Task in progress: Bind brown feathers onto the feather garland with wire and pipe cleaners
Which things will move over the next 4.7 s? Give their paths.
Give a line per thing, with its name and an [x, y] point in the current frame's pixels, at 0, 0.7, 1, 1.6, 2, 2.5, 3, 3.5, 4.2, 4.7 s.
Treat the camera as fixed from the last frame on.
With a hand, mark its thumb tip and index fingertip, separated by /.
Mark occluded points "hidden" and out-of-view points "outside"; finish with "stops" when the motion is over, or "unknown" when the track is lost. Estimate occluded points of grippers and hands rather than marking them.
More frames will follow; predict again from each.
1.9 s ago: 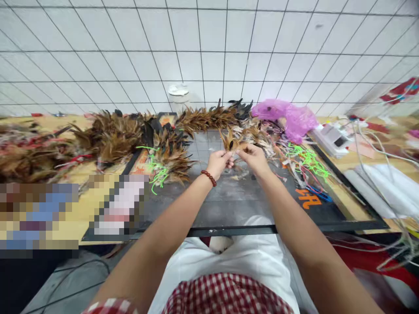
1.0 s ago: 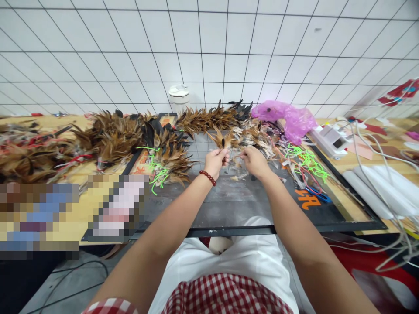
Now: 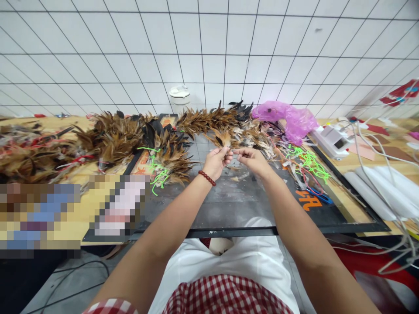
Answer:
right hand: [235, 158]/[232, 153] [236, 153]/[238, 155] [235, 153]/[241, 162] [232, 156]/[234, 159] [242, 152]/[241, 151] [234, 165]/[234, 163] [242, 157]/[240, 158] [235, 155]/[235, 156] [241, 154]/[238, 153] [238, 158]/[236, 159]

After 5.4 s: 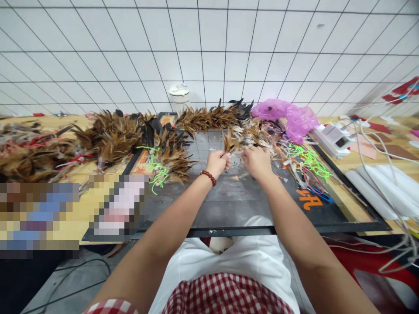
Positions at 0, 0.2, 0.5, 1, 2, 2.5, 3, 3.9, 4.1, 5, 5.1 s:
bunch of brown feathers: [228, 143] [224, 141] [225, 140] [230, 143] [232, 143] [217, 138] [229, 141] [219, 138] [217, 138] [234, 145] [234, 146]
left hand: [230, 154]/[230, 158] [230, 151]/[229, 156] [230, 150]/[230, 154] [233, 153]/[233, 157] [235, 154]/[236, 158] [225, 145]/[225, 149] [229, 153]/[230, 157] [223, 147]/[225, 150] [223, 146]/[224, 149] [232, 155]/[232, 160] [234, 157]/[233, 162]
right hand: [244, 156]/[243, 157] [240, 155]/[238, 156] [236, 149]/[237, 151] [234, 153]/[233, 152] [239, 146]/[241, 151] [244, 157]/[243, 158] [237, 158]/[237, 159] [248, 152]/[243, 149] [242, 156]/[235, 150] [236, 156]/[233, 157] [236, 156]/[233, 157]

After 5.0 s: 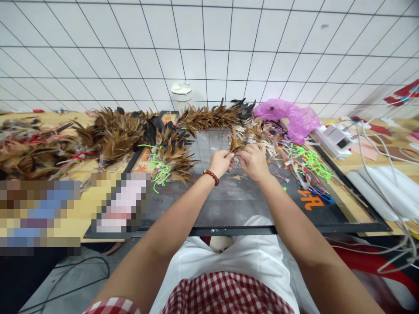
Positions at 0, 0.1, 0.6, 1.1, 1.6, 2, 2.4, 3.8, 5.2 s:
bunch of brown feathers: [236, 145] [237, 145] [223, 139] [224, 139] [230, 141] [223, 139] [228, 140] [222, 138] [223, 139]
left hand: [234, 155]/[234, 159] [235, 156]/[235, 162] [228, 150]/[229, 153] [229, 150]/[230, 153] [233, 152]/[232, 157] [229, 148]/[229, 152] [235, 148]/[233, 153] [229, 146]/[229, 150] [229, 148]/[229, 152]
right hand: [238, 155]/[235, 156] [238, 155]/[235, 157] [248, 156]/[241, 155] [240, 156]/[238, 156] [239, 154]/[236, 149] [244, 153]/[241, 150] [236, 151]/[237, 150] [244, 159]/[242, 160] [245, 156]/[241, 157]

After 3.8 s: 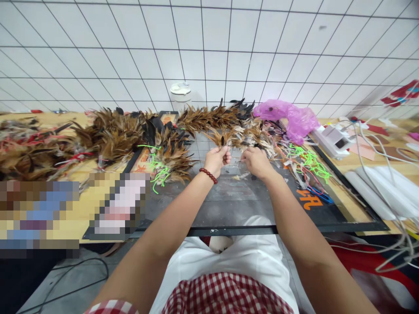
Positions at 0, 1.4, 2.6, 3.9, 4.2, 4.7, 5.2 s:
right hand: [243, 159]/[241, 161] [244, 156]/[240, 157] [238, 159]/[237, 161] [235, 156]/[236, 148] [235, 154]/[237, 148] [239, 152]/[240, 147] [236, 150]/[237, 151]

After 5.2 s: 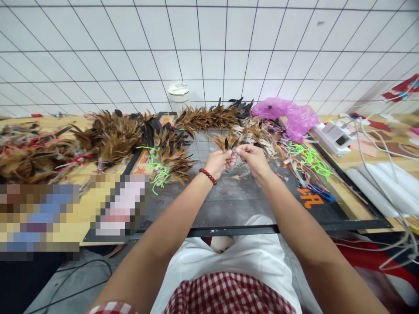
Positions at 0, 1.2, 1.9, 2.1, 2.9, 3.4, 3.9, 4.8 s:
bunch of brown feathers: [227, 142] [225, 141] [232, 145] [228, 142] [216, 139] [218, 140] [217, 139] [227, 142]
small tan feather: [236, 177] [240, 159] hidden hidden hidden hidden hidden hidden
left hand: [233, 151]/[233, 154] [232, 150]/[232, 153] [240, 156]/[236, 160] [237, 151]/[234, 155] [223, 146]/[224, 148] [226, 147]/[227, 149] [225, 146]/[226, 149] [234, 152]/[234, 155]
right hand: [235, 149]/[237, 151] [237, 156]/[241, 157] [236, 155]/[240, 153] [242, 149]/[244, 147] [254, 155]/[244, 154] [239, 155]/[238, 156] [241, 147]/[244, 149] [253, 140]/[257, 140]

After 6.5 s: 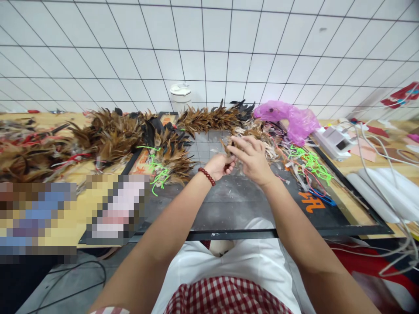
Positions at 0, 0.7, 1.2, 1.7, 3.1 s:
bunch of brown feathers: [231, 148] [239, 154] [233, 152] [231, 154] [236, 164]
left hand: [237, 158]/[236, 161] [237, 160]/[234, 162] [238, 145]/[239, 151] [229, 143]/[230, 151] [243, 149]/[240, 160]
right hand: [242, 157]/[230, 149] [241, 157]/[239, 160] [237, 153]/[232, 150] stops

